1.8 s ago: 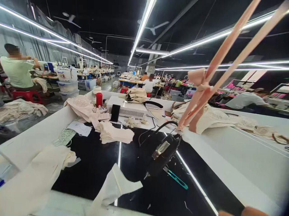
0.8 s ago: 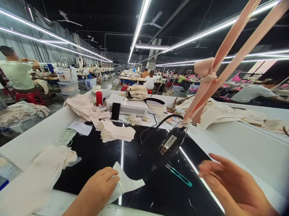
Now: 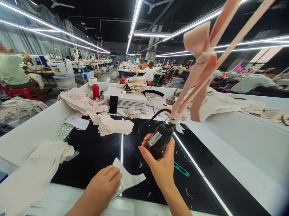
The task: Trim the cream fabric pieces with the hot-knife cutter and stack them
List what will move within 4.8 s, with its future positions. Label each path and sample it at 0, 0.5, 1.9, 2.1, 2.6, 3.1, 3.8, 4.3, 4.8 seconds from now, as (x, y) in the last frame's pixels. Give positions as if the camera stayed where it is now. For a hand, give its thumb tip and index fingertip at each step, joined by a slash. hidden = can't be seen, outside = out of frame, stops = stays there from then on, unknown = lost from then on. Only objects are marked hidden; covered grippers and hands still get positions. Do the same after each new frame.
black hot-knife cutter: (159, 140) (159, 150) (128, 132) (128, 132) (129, 132) (130, 132) (134, 135) (145, 139) (139, 140)
cream fabric piece: (123, 180) (120, 188) (119, 192) (119, 192) (116, 190) (116, 191) (117, 191) (122, 189) (123, 188)
left hand: (116, 177)/(123, 176) (118, 164)/(122, 164) (114, 169)/(119, 169) (114, 169)/(119, 168) (114, 169)/(119, 168) (114, 170)/(119, 167) (113, 171)/(119, 169) (121, 175)/(124, 174) (119, 177)/(124, 176)
right hand: (140, 143)/(152, 136) (147, 151)/(158, 137) (125, 138)/(133, 128) (125, 138)/(135, 128) (123, 139)/(132, 130) (124, 138)/(132, 130) (128, 141)/(136, 132) (136, 144)/(144, 134) (131, 144)/(139, 136)

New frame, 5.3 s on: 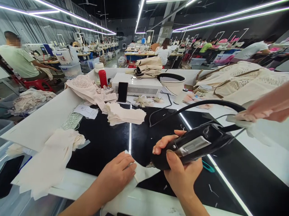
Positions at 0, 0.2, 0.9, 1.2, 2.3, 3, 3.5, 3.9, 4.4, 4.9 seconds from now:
black hot-knife cutter: (191, 148) (198, 152) (203, 157) (192, 154) (174, 145) (165, 147) (178, 140) (200, 126) stops
cream fabric piece: (136, 175) (137, 173) (135, 174) (134, 174) (134, 173) (130, 171) (129, 171) (128, 170) (128, 161) (125, 126)
left hand: (134, 169)/(138, 168) (140, 171)/(144, 171) (136, 177)/(143, 174) (135, 176)/(144, 174) (136, 176)/(145, 173) (137, 180)/(143, 174) unknown
right hand: (165, 146)/(175, 134) (171, 149)/(181, 137) (174, 154)/(183, 141) (165, 152)/(174, 139) (154, 144)/(162, 135) (146, 145)/(156, 136) (156, 147)/(166, 130) (148, 168)/(149, 174) (128, 148)/(128, 155) (129, 125)/(127, 122)

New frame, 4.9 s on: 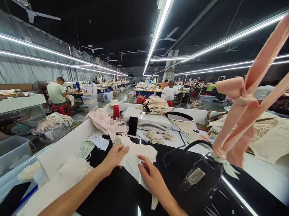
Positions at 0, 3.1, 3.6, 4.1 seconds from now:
cream fabric piece: hidden (66, 187) (67, 188) (83, 185)
left hand: (132, 145)/(130, 153) (72, 162)/(74, 163) (75, 164)/(77, 169) (92, 166)/(91, 168)

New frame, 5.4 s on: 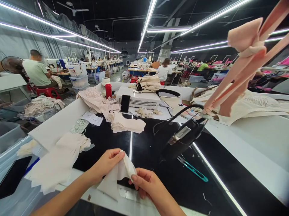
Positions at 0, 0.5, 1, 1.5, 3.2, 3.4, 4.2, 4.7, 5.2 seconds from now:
black hot-knife cutter: (182, 138) (182, 138) (182, 138) (182, 138) (182, 138) (182, 138) (174, 147) (169, 159) (165, 157)
cream fabric piece: (119, 174) (119, 174) (121, 178) (128, 182) (115, 159) (116, 161) (119, 163) stops
left hand: (127, 151)/(121, 162) (128, 152)/(122, 163) (128, 155)/(121, 166) (119, 180)/(121, 187) (121, 172)/(128, 168) (123, 175)/(129, 171) (136, 182)/(136, 188) (137, 182)/(138, 186) (138, 180)/(139, 184)
right hand: (130, 173)/(131, 185) (132, 171)/(132, 184) (132, 180)/(134, 190) unknown

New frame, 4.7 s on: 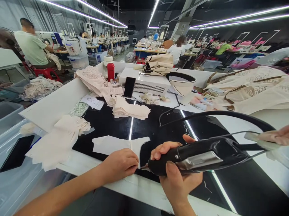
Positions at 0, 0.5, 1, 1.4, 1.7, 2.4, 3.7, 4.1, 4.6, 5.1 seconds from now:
black hot-knife cutter: (196, 158) (190, 155) (190, 155) (190, 155) (189, 156) (190, 156) (188, 153) (185, 152) (217, 145) (197, 130)
cream fabric piece: (121, 147) (121, 147) (120, 146) (121, 147) (120, 147) (120, 147) (120, 146) (120, 147) (120, 151) (118, 152)
left hand: (137, 165)/(138, 169) (138, 164)/(139, 167) (137, 158)/(138, 163) (136, 163)/(136, 167) (136, 168)/(139, 165) (136, 168)/(139, 163) (136, 168)/(139, 164) (136, 167)/(140, 162) (134, 173)/(137, 168) (145, 156)/(149, 152)
right hand: (167, 156)/(184, 136) (162, 154)/(180, 136) (160, 153)/(178, 136) (161, 154)/(178, 137) (162, 154)/(179, 137) (161, 154)/(178, 138) (160, 150)/(178, 135) (158, 149)/(174, 136) (182, 139)/(204, 129) (169, 128)/(186, 119)

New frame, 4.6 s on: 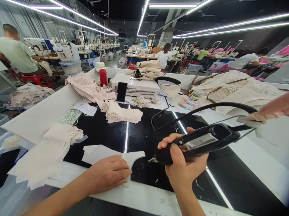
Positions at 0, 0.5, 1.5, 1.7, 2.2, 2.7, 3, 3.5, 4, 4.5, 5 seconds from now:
black hot-knife cutter: (197, 145) (179, 132) (178, 131) (177, 130) (178, 131) (179, 133) (181, 134) (181, 136) (173, 132) (177, 132) (176, 132)
left hand: (129, 179)/(132, 173) (140, 160)/(143, 155) (137, 159)/(141, 155) (137, 160)/(140, 155) (137, 159)/(141, 154) (137, 158)/(141, 153) (135, 157)/(140, 157) (130, 155)/(134, 157) stops
right hand: (170, 140)/(188, 130) (159, 131)/(173, 121) (158, 130)/(173, 121) (157, 131)/(171, 122) (158, 131)/(172, 122) (159, 134)/(174, 124) (158, 135)/(174, 125) (159, 136)/(175, 127) (152, 133)/(167, 123) (156, 131)/(170, 122) (157, 132)/(171, 123)

